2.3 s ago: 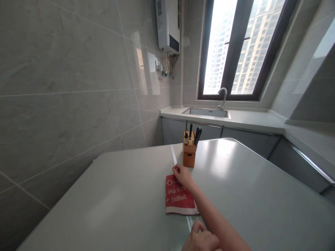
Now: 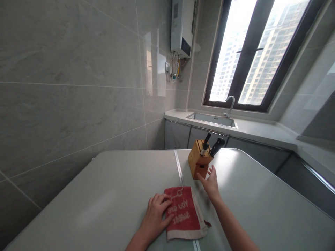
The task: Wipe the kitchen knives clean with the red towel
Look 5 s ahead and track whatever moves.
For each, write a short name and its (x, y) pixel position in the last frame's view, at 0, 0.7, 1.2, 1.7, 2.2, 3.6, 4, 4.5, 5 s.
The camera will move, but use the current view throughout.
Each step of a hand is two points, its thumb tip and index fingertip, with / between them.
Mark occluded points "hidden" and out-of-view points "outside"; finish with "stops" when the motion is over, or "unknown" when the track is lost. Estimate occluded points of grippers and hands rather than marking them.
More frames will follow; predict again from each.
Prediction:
red towel with white lettering: (184, 213) (181, 211) (181, 200) stops
kitchen knife with black and silver handle: (203, 151) (203, 152) (203, 152) (203, 149) (209, 161) (157, 183) (156, 178) (156, 177) (164, 179)
left hand: (174, 216)/(175, 204) (168, 204)/(174, 197) (166, 201)/(170, 202) (166, 202)/(170, 205) (167, 203)/(170, 202) (163, 197)/(163, 196) (161, 195)/(160, 193) (159, 195)/(159, 191) (161, 197)/(162, 194)
right hand: (200, 172)/(211, 165) (178, 212)/(175, 203) (194, 167)/(195, 155) (201, 147)/(203, 149) (207, 176)/(209, 168) (167, 217)/(161, 212) (184, 195)/(183, 196) (189, 194)/(194, 194) (189, 195)/(194, 196)

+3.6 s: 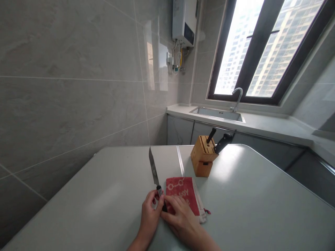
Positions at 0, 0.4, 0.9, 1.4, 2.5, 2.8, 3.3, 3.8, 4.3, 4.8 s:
kitchen knife with black and silver handle: (157, 181) (156, 176) (156, 175) (165, 177) (171, 180) (176, 184) (179, 187) (190, 194) (191, 192) (188, 195)
left hand: (163, 196)/(163, 194) (161, 194)/(160, 191) (159, 194)/(159, 189) (162, 196)/(162, 192) (164, 197)/(166, 193) (166, 200)/(169, 196) (169, 202)/(172, 199) (175, 212)/(178, 207) (174, 210)/(178, 204) (170, 205)/(173, 206)
right hand: (168, 217)/(160, 212) (186, 194)/(184, 195) (191, 192)/(196, 193) (191, 194)/(197, 195) (188, 193)/(191, 195) (192, 186)/(191, 189) (189, 192)/(188, 181) (179, 203)/(179, 199) (180, 197)/(182, 202) (186, 190)/(187, 198)

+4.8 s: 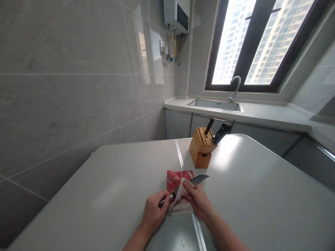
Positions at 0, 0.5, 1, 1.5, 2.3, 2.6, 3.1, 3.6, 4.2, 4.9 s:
red towel with white lettering: (181, 191) (186, 190) (191, 190) (191, 190) (184, 191) (180, 189) stops
kitchen knife with black and silver handle: (187, 186) (178, 187) (175, 187) (174, 184) (180, 186) (187, 181) (189, 181) (185, 179) (179, 177) (191, 183)
left hand: (170, 197)/(173, 198) (162, 189)/(164, 195) (158, 187)/(161, 193) (157, 186)/(159, 193) (169, 197)/(171, 194) (173, 202)/(176, 194) (172, 199)/(173, 197) (170, 197)/(172, 196) (168, 195)/(170, 197) (174, 199)/(174, 201)
right hand: (185, 182)/(187, 189) (196, 174)/(197, 180) (203, 172)/(204, 179) (205, 172)/(206, 179) (196, 175)/(195, 176) (181, 189)/(181, 187) (178, 190)/(179, 194) (178, 189)/(177, 185) (179, 187)/(177, 188) (180, 188)/(179, 192)

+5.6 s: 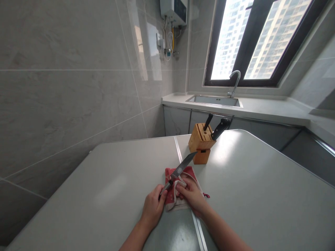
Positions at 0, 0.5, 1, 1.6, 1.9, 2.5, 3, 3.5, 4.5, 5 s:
kitchen knife with black and silver handle: (177, 173) (179, 173) (189, 179) (186, 175) (188, 176) (188, 174) (186, 175) (184, 175) stops
left hand: (166, 191)/(168, 195) (166, 193)/(168, 194) (170, 197)/(171, 198) (172, 196)/(172, 199) (171, 195)/(173, 194) (167, 192)/(168, 203) (172, 197)/(169, 202) (175, 201)/(169, 203) (170, 195)/(169, 203) (174, 202)/(168, 201)

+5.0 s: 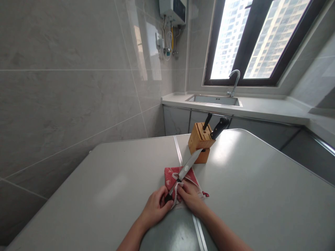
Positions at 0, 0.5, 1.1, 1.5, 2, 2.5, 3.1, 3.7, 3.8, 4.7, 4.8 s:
left hand: (174, 201)/(168, 201) (174, 200)/(173, 200) (165, 187)/(169, 201) (166, 188)/(169, 202) (166, 189)/(167, 203) (168, 191)/(166, 202) (171, 194)/(167, 201) (174, 199)/(169, 202) (175, 200)/(170, 202) (176, 203)/(172, 202) (176, 202)/(172, 202)
right hand: (176, 185)/(177, 190) (176, 184)/(176, 189) (176, 185)/(176, 188) (176, 186)/(176, 189) (176, 186)/(174, 184) (176, 186)/(173, 179) (177, 185)/(176, 189) (176, 186)/(178, 192) (176, 187)/(178, 192) (175, 188)/(173, 186) (175, 188)/(173, 188)

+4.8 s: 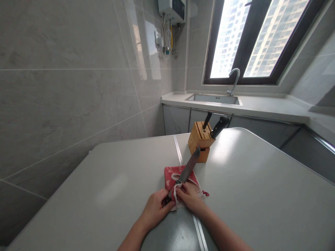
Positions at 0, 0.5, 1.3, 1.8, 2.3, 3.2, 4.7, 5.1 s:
left hand: (176, 202)/(172, 202) (176, 202)/(174, 201) (174, 199)/(174, 196) (170, 194)/(170, 206) (171, 195)/(172, 197) (169, 193)/(172, 201) (171, 194)/(173, 196) (169, 192)/(171, 197)
right hand: (175, 188)/(173, 187) (175, 187)/(174, 188) (175, 185)/(176, 193) (175, 187)/(173, 175) (175, 185)/(174, 176) (174, 192)/(174, 178) (175, 186)/(174, 187) (175, 186)/(174, 186)

